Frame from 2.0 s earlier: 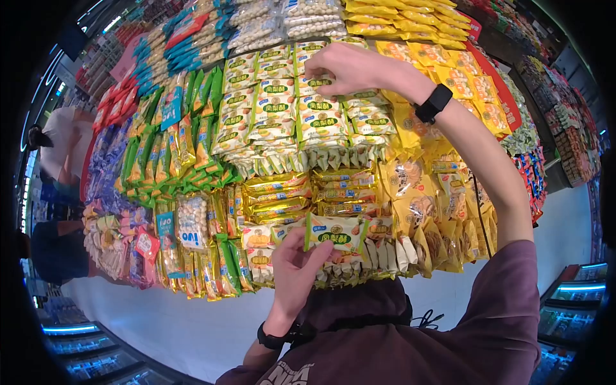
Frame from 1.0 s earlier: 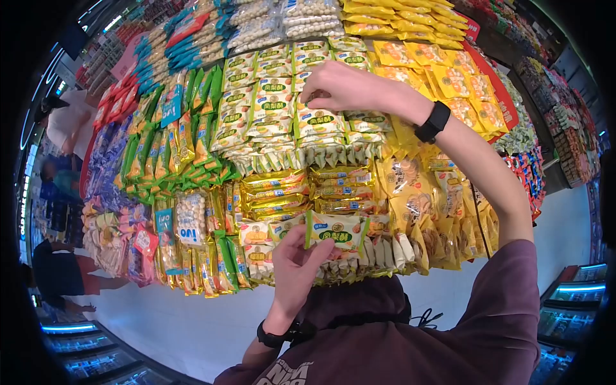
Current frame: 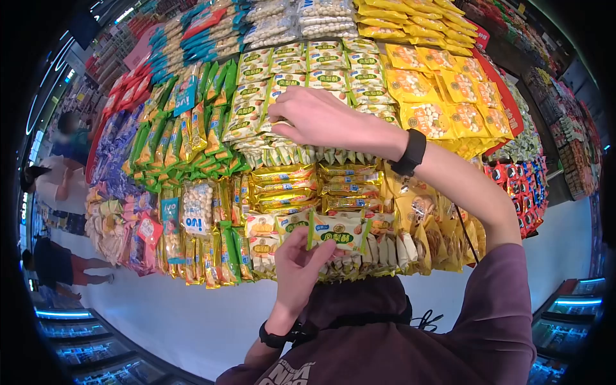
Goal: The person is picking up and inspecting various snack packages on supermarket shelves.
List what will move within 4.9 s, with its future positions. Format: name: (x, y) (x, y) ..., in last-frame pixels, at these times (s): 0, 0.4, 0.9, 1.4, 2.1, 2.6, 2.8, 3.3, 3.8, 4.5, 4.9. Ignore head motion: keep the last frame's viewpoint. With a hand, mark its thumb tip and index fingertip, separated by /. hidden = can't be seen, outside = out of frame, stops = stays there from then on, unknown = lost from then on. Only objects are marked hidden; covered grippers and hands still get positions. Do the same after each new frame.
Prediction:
green and white pineapple cake packet: (339, 235) (341, 232) (341, 233) (340, 235) (341, 236) (326, 231) (350, 237) (399, 245) (431, 267) (455, 252) (455, 245)
left hand: (331, 245)/(328, 231) (334, 242)/(332, 226) (333, 242)/(332, 227) (331, 245)/(329, 232) (333, 246)/(332, 230) (316, 237)/(314, 222) (342, 243)/(339, 228) (374, 244)/(370, 237) (407, 265)/(405, 266) (429, 265)/(431, 270) (436, 261)/(435, 270)
right hand: (279, 128)/(283, 119) (279, 130)/(280, 113) (274, 136)/(271, 107) (319, 63)/(317, 45) (348, 48)/(354, 41) (381, 230)/(375, 209) (384, 242)/(380, 235) (424, 238)/(418, 239) (453, 245)/(447, 252) (479, 245)/(468, 255) (476, 240)/(469, 250)

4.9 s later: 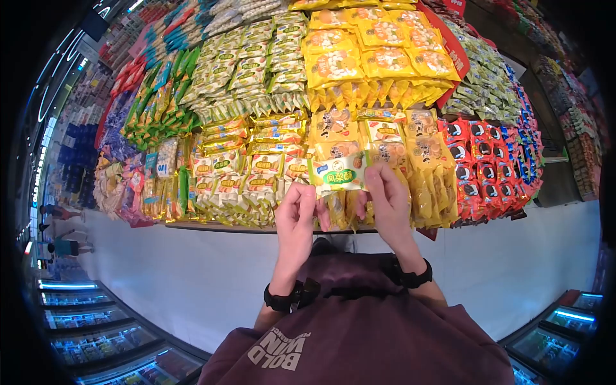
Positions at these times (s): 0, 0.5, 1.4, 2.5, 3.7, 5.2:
green and white pineapple cake packet: (338, 174) (339, 174) (335, 192) (341, 165) (327, 183) (266, 191)
left hand: (309, 188)/(317, 201) (303, 181)/(307, 180) (322, 205)/(322, 198) (335, 201)/(328, 174) (318, 196)/(306, 173) (273, 196)/(271, 184)
right hand: (369, 172)/(364, 186) (367, 174)/(362, 186) (347, 203)/(343, 190) (346, 182)/(348, 151) (347, 186)/(341, 159) (282, 211)/(281, 194)

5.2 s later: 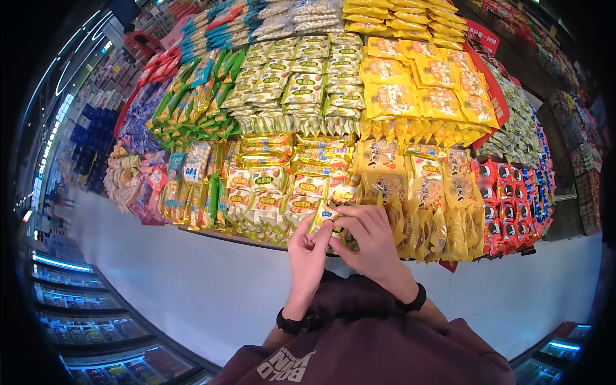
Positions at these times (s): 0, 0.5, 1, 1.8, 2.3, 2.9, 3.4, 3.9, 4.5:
green and white pineapple cake packet: (329, 220) (275, 200) (229, 80) (232, 86) (236, 82) (248, 76) stops
left hand: (327, 223)/(322, 210) (255, 205)/(257, 184) (194, 206)/(202, 196) (193, 200)/(201, 194) (197, 200)/(205, 195) (199, 201)/(208, 198) (204, 204)/(213, 201) (208, 201)/(217, 199) (200, 205)/(209, 203)
right hand: (335, 239)/(340, 224) (276, 214)/(269, 192) (228, 88)/(228, 73) (224, 100)/(231, 79) (224, 86)/(241, 66) (247, 62)/(264, 44) (256, 71)/(274, 52) (214, 123)/(215, 113) (200, 113)/(199, 108)

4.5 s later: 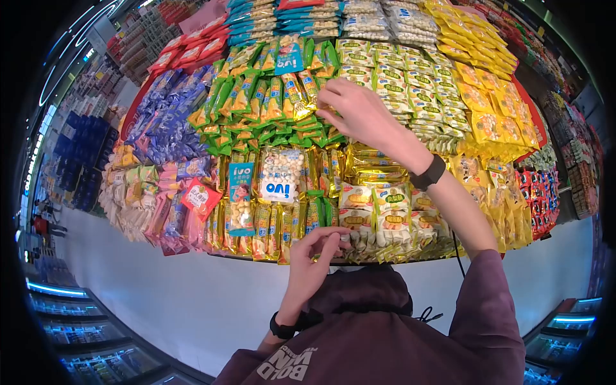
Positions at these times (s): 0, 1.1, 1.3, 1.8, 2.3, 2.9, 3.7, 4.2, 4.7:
long gold-wrapped snack bar: (310, 92) (350, 210) (353, 207) (358, 217) (428, 217) (442, 214) (459, 208) (441, 215) (426, 231)
left hand: (336, 236)/(344, 231) (330, 207)/(345, 214) (342, 207)/(351, 206) (363, 214)/(362, 199) (436, 224)/(437, 204) (440, 217)/(431, 198) (447, 201)/(447, 199) (434, 220)/(429, 214) (426, 234)/(424, 236)
right hand: (325, 110)/(328, 103) (399, 221)/(400, 217) (397, 223)/(400, 207) (392, 236)/(395, 214) (450, 206)/(448, 199) (467, 214)/(464, 205) (496, 196)/(477, 195) (483, 213)/(480, 191) (449, 170)/(450, 167)

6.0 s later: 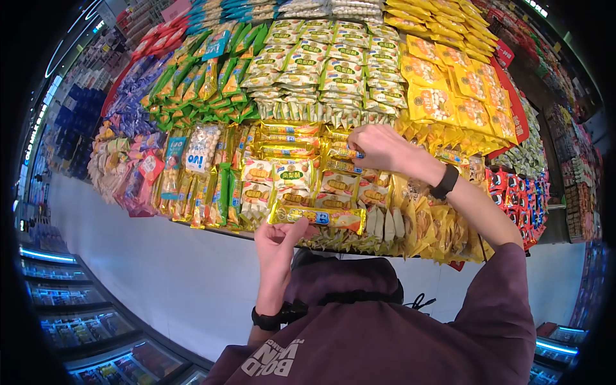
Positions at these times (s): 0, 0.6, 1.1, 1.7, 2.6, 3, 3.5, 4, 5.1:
long gold-wrapped snack bar: (318, 218) (318, 215) (337, 199) (341, 195) (329, 197) (332, 197) (349, 171) (351, 144) (346, 145)
left hand: (303, 220)/(305, 230) (303, 217)/(304, 220) (321, 205)/(319, 196) (298, 197)/(299, 198) (283, 198)/(284, 199) (286, 196)/(285, 198) (302, 197)/(299, 190) (302, 204)/(302, 195) (358, 208)/(351, 187)
right hand: (360, 156)/(366, 149) (356, 143)/(361, 140) (358, 208)/(353, 186) (363, 201)/(359, 185) (370, 181)/(355, 175) (372, 182)/(362, 177) (362, 181)/(363, 164) (370, 144)/(366, 138) (370, 165)/(370, 164)

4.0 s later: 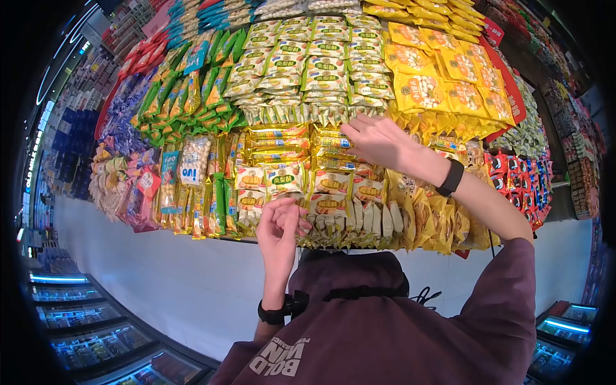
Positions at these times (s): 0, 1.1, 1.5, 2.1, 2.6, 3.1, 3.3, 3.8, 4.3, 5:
left hand: (294, 209)/(293, 199) (351, 208)/(341, 187) (364, 200)/(343, 170) (360, 203)/(341, 176) (360, 207)/(342, 181) (359, 200)/(341, 172) stops
right hand: (359, 140)/(355, 134) (361, 161)/(361, 160) (358, 157)/(361, 155) (353, 162)/(358, 156) (354, 169)/(354, 156) (355, 172)/(356, 159) (354, 148)/(358, 137) (355, 151)/(354, 139) (356, 146)/(354, 136) (360, 158)/(354, 153)

